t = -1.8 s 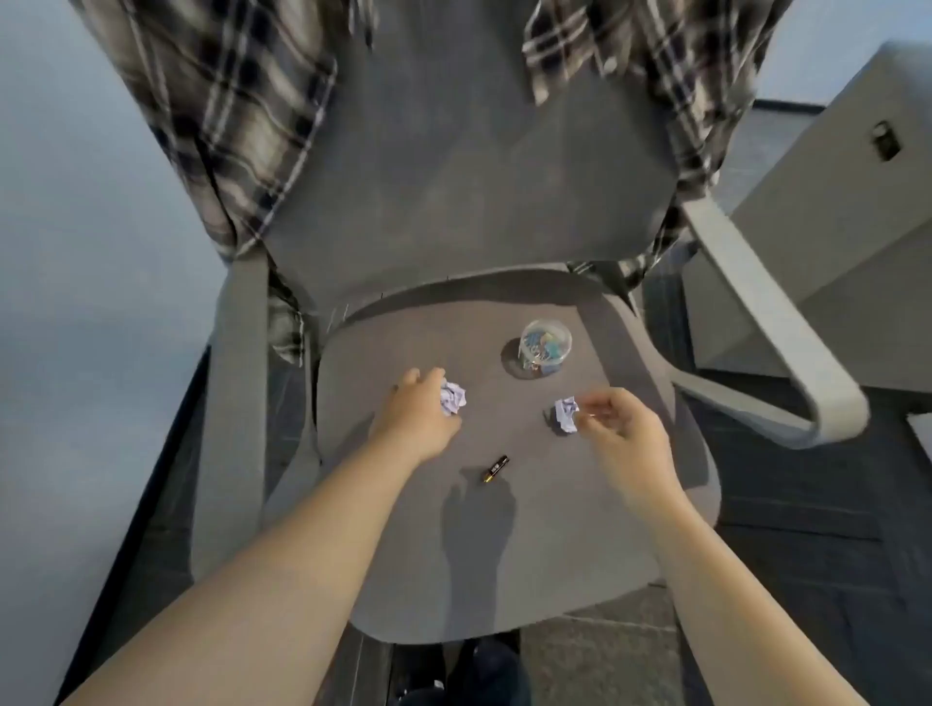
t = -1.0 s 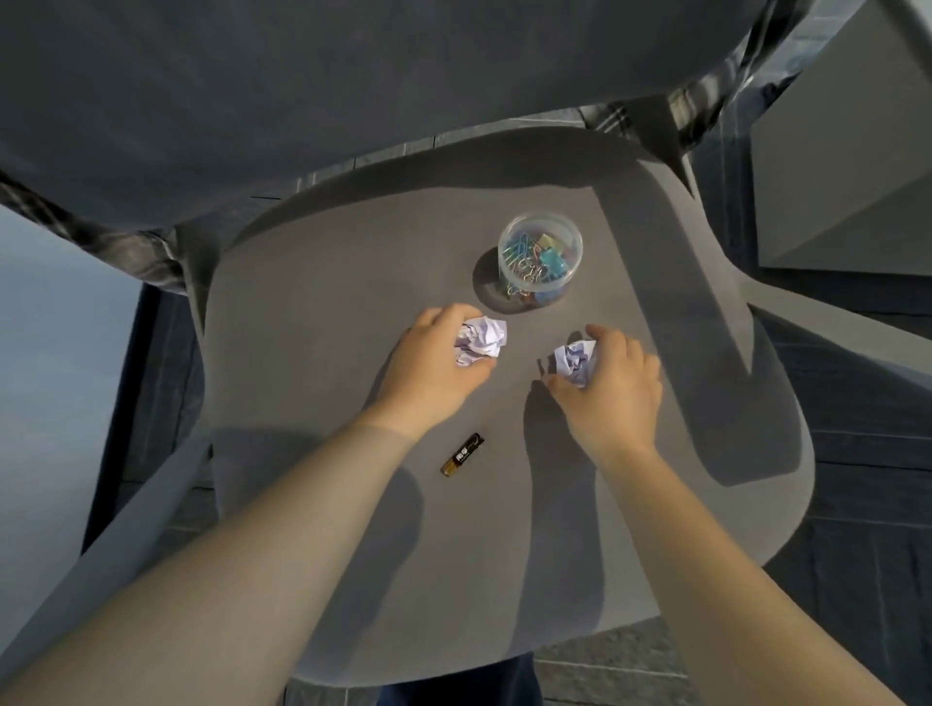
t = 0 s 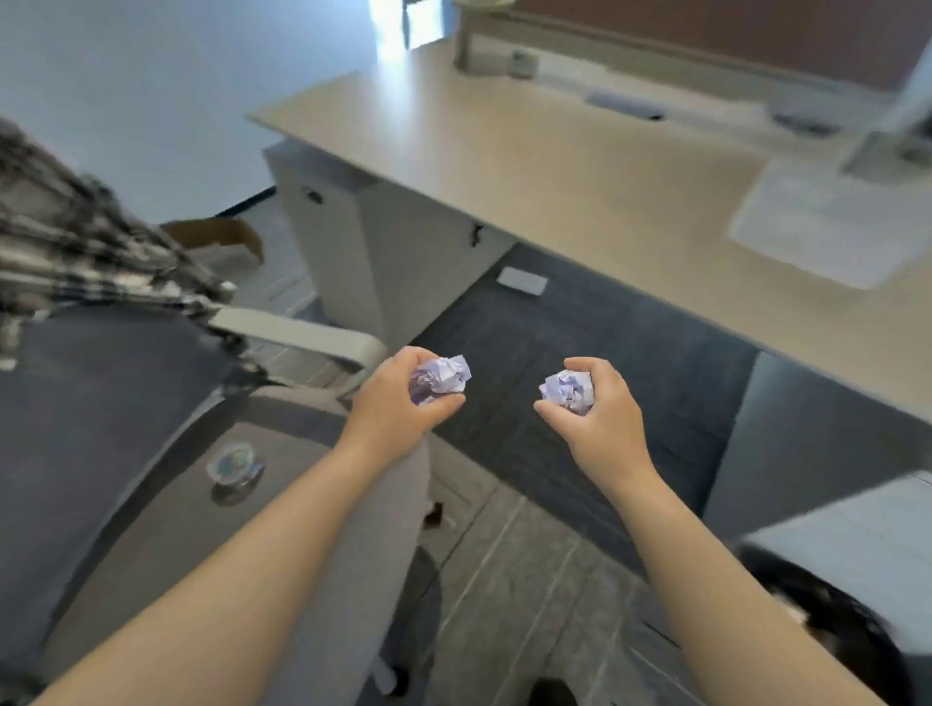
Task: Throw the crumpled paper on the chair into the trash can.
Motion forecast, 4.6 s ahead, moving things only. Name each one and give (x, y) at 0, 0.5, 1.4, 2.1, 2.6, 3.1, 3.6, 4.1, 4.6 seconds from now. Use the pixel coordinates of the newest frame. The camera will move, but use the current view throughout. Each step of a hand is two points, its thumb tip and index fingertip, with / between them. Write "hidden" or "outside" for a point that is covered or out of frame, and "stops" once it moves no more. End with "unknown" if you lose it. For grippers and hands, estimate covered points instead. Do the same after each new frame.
crumpled paper ball: (440, 377) outside outside hidden hidden hidden hidden hidden hidden
crumpled paper ball: (566, 390) outside outside hidden hidden hidden hidden hidden hidden
left hand: (460, 393)/(447, 370) outside outside outside unknown
right hand: (537, 397)/(555, 359) outside outside outside unknown

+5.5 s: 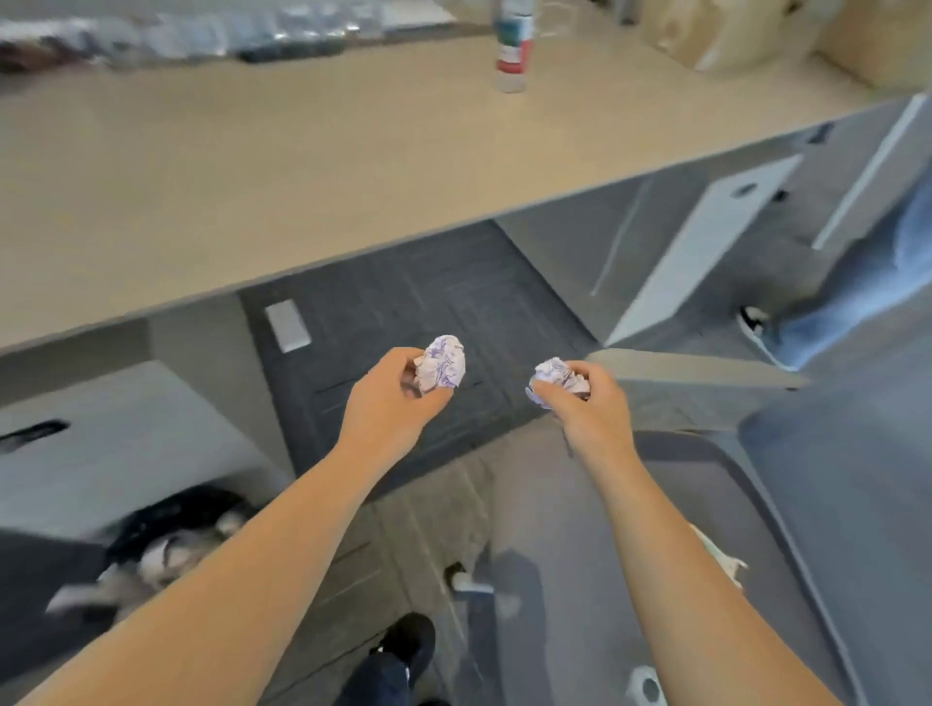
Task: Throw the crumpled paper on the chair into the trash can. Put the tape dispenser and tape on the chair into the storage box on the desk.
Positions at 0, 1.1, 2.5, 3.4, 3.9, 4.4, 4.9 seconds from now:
crumpled paper ball: (440, 364) (21, 578) hidden hidden hidden hidden hidden
crumpled paper ball: (558, 381) (76, 561) hidden hidden hidden hidden hidden
white tape dispenser: (721, 559) (721, 559) (721, 559) (704, 562) (712, 468) (313, 288) outside
roll of clear tape: (647, 687) hidden (652, 683) (704, 649) (794, 546) (511, 317) outside
left hand: (452, 380)/(440, 359) outside (612, 604)/(610, 594) (680, 559)/(696, 526) (710, 478)/(693, 443) (320, 295)/(297, 275) outside
right hand: (527, 382)/(545, 369) (112, 512)/(141, 490) (637, 667)/(676, 685) (695, 630)/(735, 657) (782, 531)/(819, 532) (485, 317)/(528, 279) outside

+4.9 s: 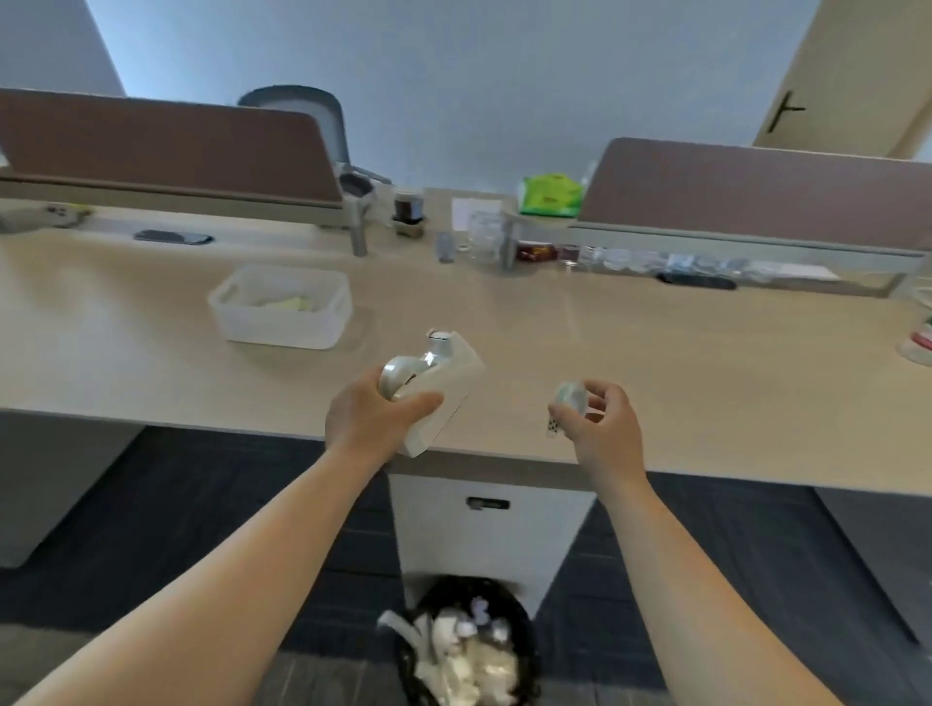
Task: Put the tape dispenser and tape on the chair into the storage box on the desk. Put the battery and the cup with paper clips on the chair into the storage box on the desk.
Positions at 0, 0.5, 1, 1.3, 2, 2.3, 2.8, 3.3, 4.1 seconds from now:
white tape dispenser: (434, 387) (219, 279) (296, 270) (311, 290) (311, 300) stops
roll of clear tape: (569, 402) (368, 309) (379, 279) (376, 283) (355, 280) (290, 298) (271, 317) stops
left hand: (441, 388)/(417, 377) (230, 269)/(225, 281) (308, 268)/(293, 278) (323, 284)/(307, 290) (285, 258)/(282, 262) (222, 251)/(218, 248) (201, 262)/(200, 260) outside outside
right hand: (551, 395)/(578, 374) (336, 301)/(365, 293) (357, 266)/(376, 262) (357, 269)/(376, 267) (330, 269)/(351, 259) (265, 289)/(284, 276) (246, 266)/(252, 265) outside outside

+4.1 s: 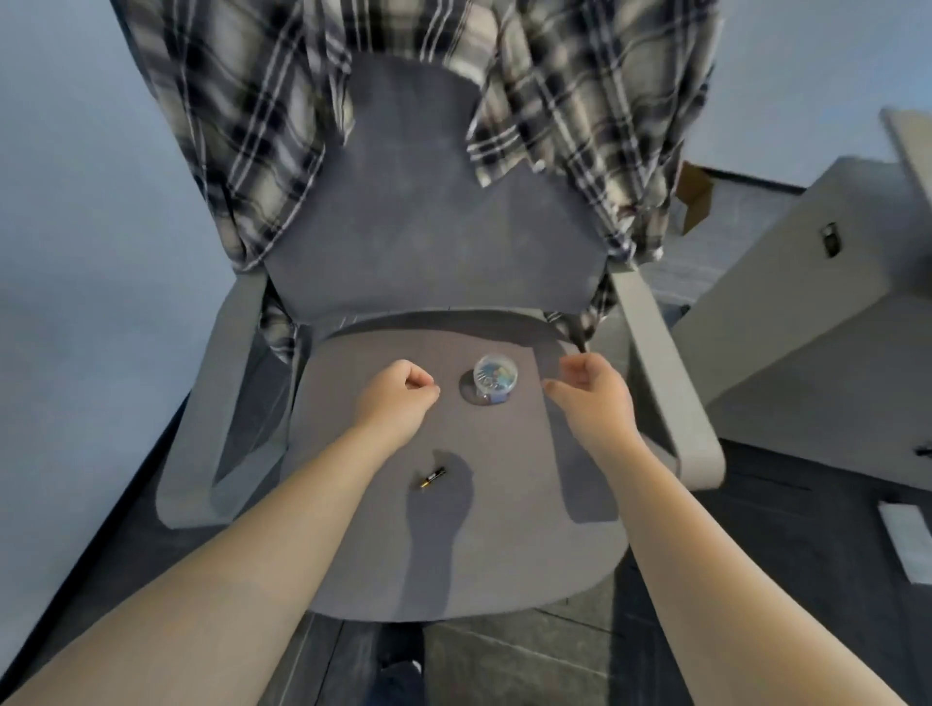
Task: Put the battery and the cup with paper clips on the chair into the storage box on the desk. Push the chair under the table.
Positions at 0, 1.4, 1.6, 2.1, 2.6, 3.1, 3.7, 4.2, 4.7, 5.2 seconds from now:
black and gold battery: (431, 477) (470, 334) (537, 282) outside hidden hidden outside outside hidden hidden
clear cup of paper clips: (494, 378) (532, 327) (620, 297) outside hidden hidden hidden hidden hidden hidden
left hand: (433, 379)/(435, 378) (473, 326)/(472, 327) (541, 275)/(544, 278) outside unknown
right hand: (542, 378)/(554, 358) (510, 338)/(558, 295) (584, 305)/(657, 259) outside unknown

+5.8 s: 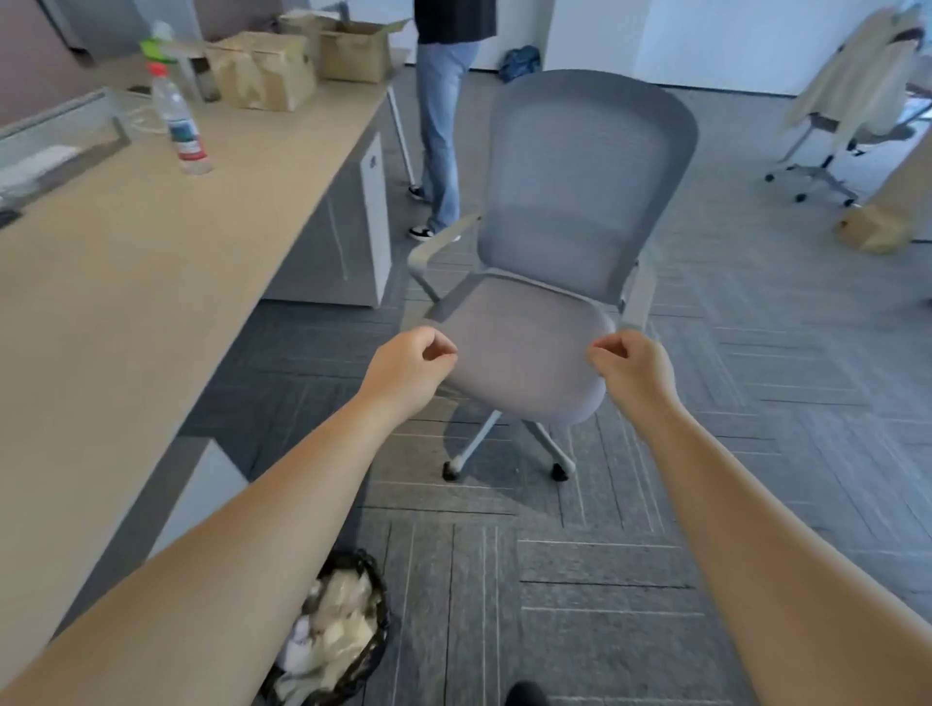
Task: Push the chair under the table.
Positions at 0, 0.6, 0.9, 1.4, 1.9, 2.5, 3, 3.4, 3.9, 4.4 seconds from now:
gray mesh office chair: (550, 291) (550, 291) (550, 291) (557, 280) (571, 282) (660, 257) (657, 255) (650, 255) (658, 242) (592, 230)
left hand: (454, 346)/(459, 349) (668, 284)/(662, 288) (671, 292)/(664, 287) (645, 315)/(621, 294) (625, 324)/(604, 306) (757, 136)/(723, 153) (719, 180)/(706, 173) (726, 139)/(697, 153) (711, 144)/(707, 156) (617, 138)/(600, 154)
right hand: (592, 347)/(586, 345) (749, 272)/(741, 275) (745, 267)/(740, 268) (694, 268)/(691, 269) (683, 257)/(677, 257) (758, 177)/(744, 181) (756, 144)/(742, 138) (717, 134)/(701, 115) (700, 146)/(705, 135) (622, 131)/(643, 120)

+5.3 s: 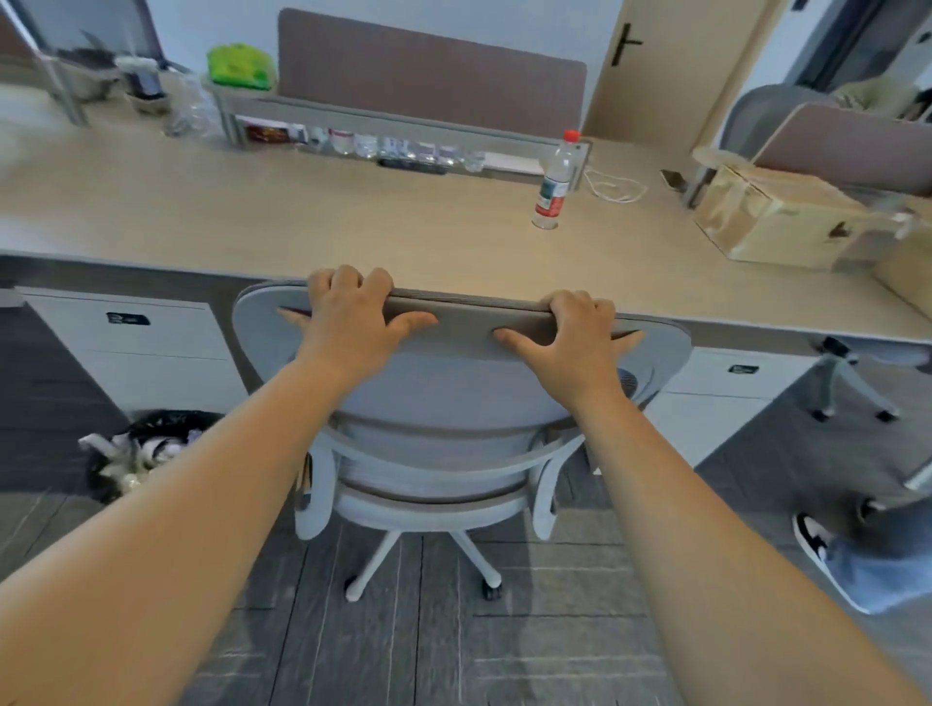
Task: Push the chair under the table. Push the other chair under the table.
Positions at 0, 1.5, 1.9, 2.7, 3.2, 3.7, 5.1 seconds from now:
gray mesh office chair: (444, 422) (397, 344) (397, 344) hidden hidden hidden hidden
left hand: (423, 309)/(379, 296) (301, 245)/(303, 249) outside unknown
right hand: (493, 322)/(530, 321) (400, 229)/(400, 228) outside unknown

